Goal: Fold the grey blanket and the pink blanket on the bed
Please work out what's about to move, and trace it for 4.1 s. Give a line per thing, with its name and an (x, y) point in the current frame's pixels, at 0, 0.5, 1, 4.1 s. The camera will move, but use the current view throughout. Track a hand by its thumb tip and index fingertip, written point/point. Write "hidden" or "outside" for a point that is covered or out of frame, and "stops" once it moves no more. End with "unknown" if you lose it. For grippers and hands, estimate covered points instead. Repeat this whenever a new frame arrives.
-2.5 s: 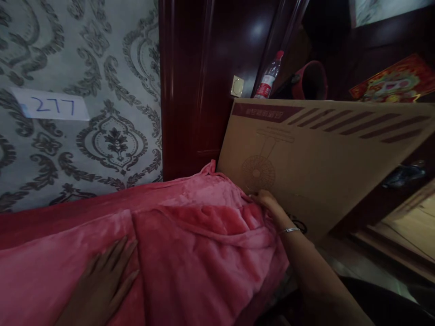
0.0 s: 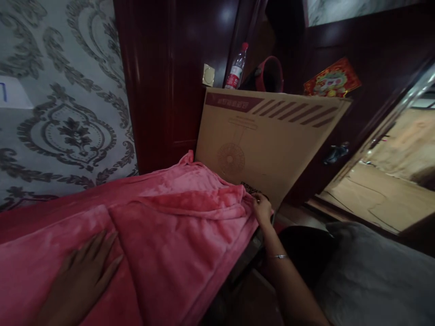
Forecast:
pink fleece blanket: (133, 258) (129, 262) (130, 262) (130, 268)
left hand: (113, 264)/(114, 249) (114, 260)/(116, 241) (114, 261)/(115, 242) (113, 258)/(113, 237)
right hand: (254, 198)/(250, 195) (246, 208)/(248, 201) (260, 205)/(258, 198) (256, 200)/(260, 193)

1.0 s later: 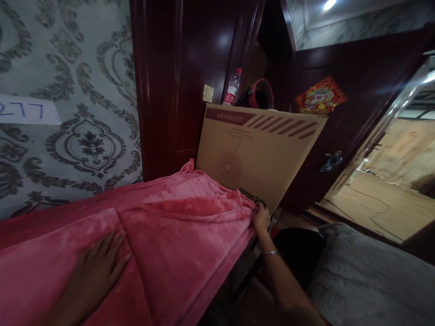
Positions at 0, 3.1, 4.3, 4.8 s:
pink fleece blanket: (136, 261) (137, 266) (126, 299) (131, 293)
right hand: (257, 210)/(256, 203) (253, 204)/(257, 198) (150, 254)/(150, 234) (104, 259)/(107, 230)

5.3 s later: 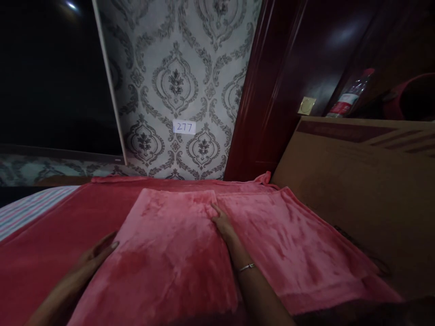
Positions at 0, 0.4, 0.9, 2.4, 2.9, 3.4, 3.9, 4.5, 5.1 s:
pink fleece blanket: (211, 246) (211, 244) (213, 247) (220, 246) (220, 244) (217, 239) (217, 240) (227, 233) (222, 235)
left hand: (120, 235)/(117, 230) (119, 240)/(118, 231) (121, 239)/(118, 231) (134, 229)/(125, 222) (150, 200)/(148, 201) (194, 200)/(194, 198) (218, 210)/(216, 198) (219, 207)/(216, 195) (219, 197)/(217, 195)
right hand: (211, 217)/(211, 203) (214, 209)/(213, 192) (214, 206)/(215, 195) (233, 254)/(234, 230) (233, 255)/(233, 231) (232, 254)/(232, 231) (231, 257)/(233, 229) (361, 258)/(361, 262) (315, 210)/(307, 213)

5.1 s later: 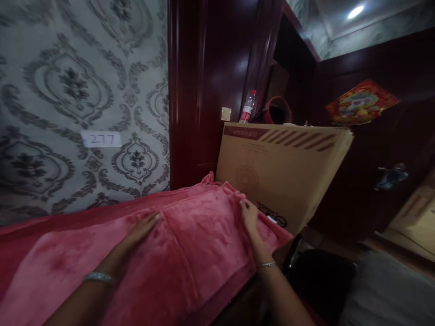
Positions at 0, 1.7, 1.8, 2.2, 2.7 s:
pink fleece blanket: (167, 258) (153, 273) (157, 264) (130, 274) (125, 288)
left hand: (160, 216)/(161, 214) (138, 226)/(135, 218) (144, 213)/(145, 201) (104, 205)/(113, 191) (62, 248)/(74, 227)
right hand: (240, 200)/(237, 205) outside (163, 305)/(138, 298) outside outside

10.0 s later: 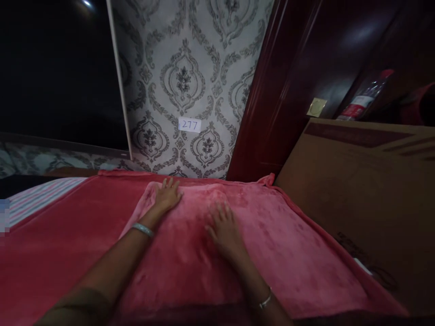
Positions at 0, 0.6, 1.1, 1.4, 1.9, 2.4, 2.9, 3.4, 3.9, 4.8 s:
pink fleece blanket: (187, 240) (184, 237) (183, 243) (182, 243) (179, 243) (180, 241) (171, 244) (180, 244) (182, 242) (184, 240)
left hand: (178, 192)/(175, 184) (177, 198)/(172, 189) (171, 198)/(164, 190) (159, 201)/(155, 193) (157, 229)/(157, 212) (153, 230)/(152, 213) (150, 230)/(150, 214) (195, 187)/(196, 189) (193, 200)/(194, 196) (194, 201)/(196, 203)
right hand: (207, 227)/(208, 209) (188, 197)/(191, 184) (205, 199)/(210, 192) (210, 199)/(216, 193) (205, 236)/(207, 219) (205, 237)/(208, 220) (190, 203)/(200, 190) (189, 206)/(199, 193) stops

